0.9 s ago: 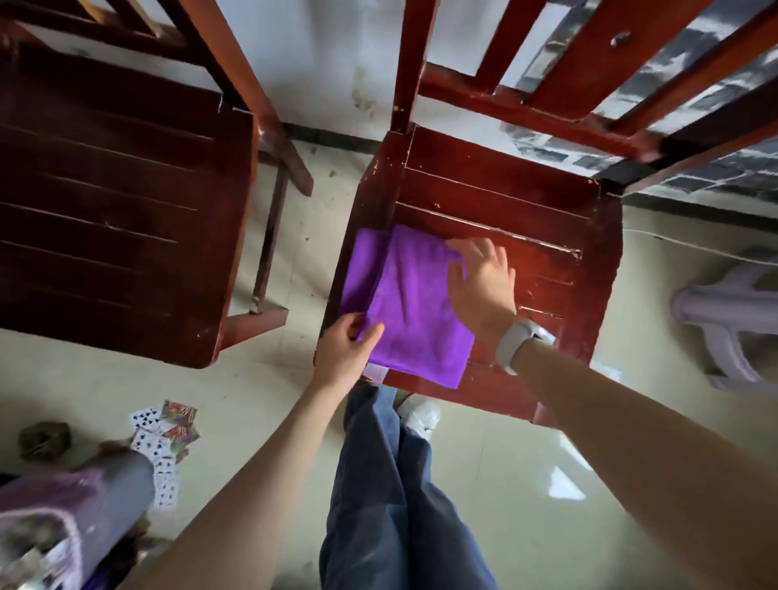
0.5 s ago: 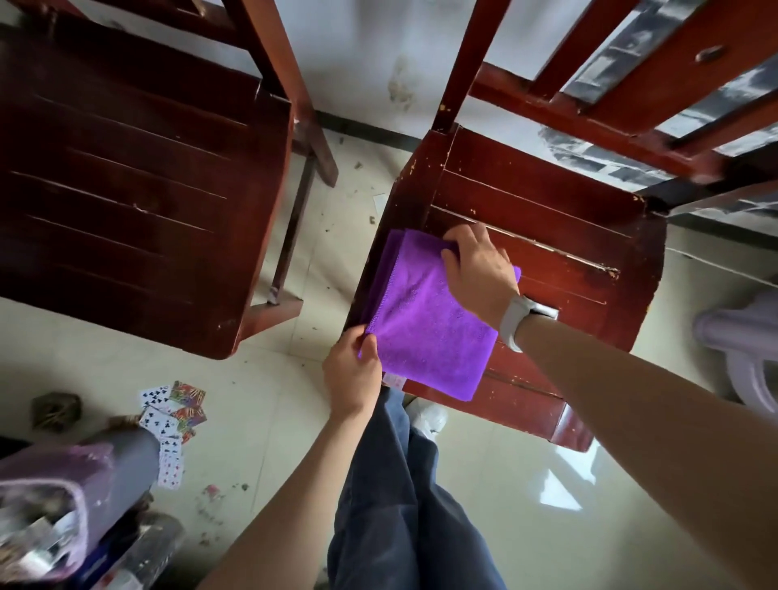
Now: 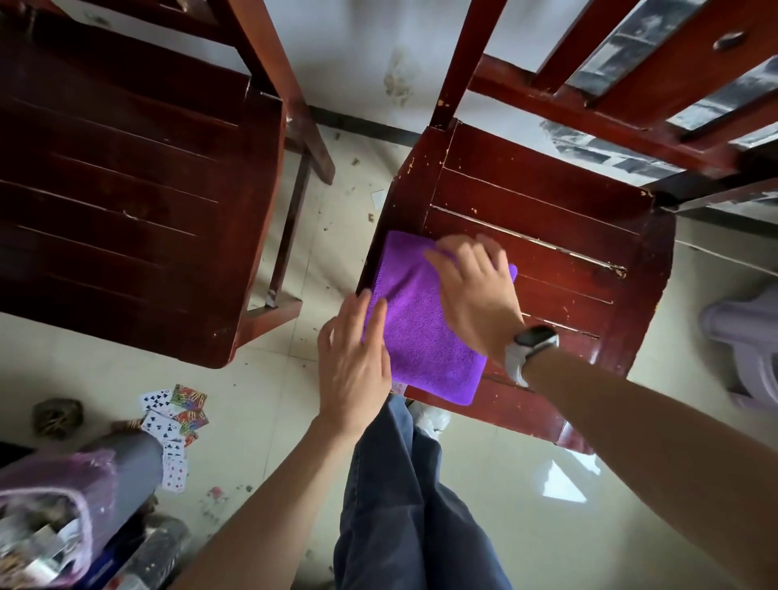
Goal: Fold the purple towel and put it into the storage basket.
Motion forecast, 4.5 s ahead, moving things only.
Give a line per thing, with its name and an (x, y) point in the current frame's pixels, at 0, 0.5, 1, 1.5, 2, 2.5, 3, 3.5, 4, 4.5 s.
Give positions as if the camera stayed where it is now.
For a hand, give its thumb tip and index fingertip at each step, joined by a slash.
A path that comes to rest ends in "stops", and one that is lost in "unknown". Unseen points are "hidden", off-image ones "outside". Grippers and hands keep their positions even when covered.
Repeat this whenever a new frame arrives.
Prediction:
purple towel: (436, 316) (435, 317) (434, 317) (485, 307) (511, 323) outside outside outside outside outside
left hand: (376, 339)/(377, 302) (413, 344)/(399, 287) (437, 290)/(457, 251) (445, 253)/(428, 231) (476, 261)/(464, 250) outside unknown
right hand: (449, 272)/(436, 246) (441, 335)/(436, 291) (457, 363)/(487, 349) (532, 330)/(540, 340) (558, 343)/(565, 349) outside unknown

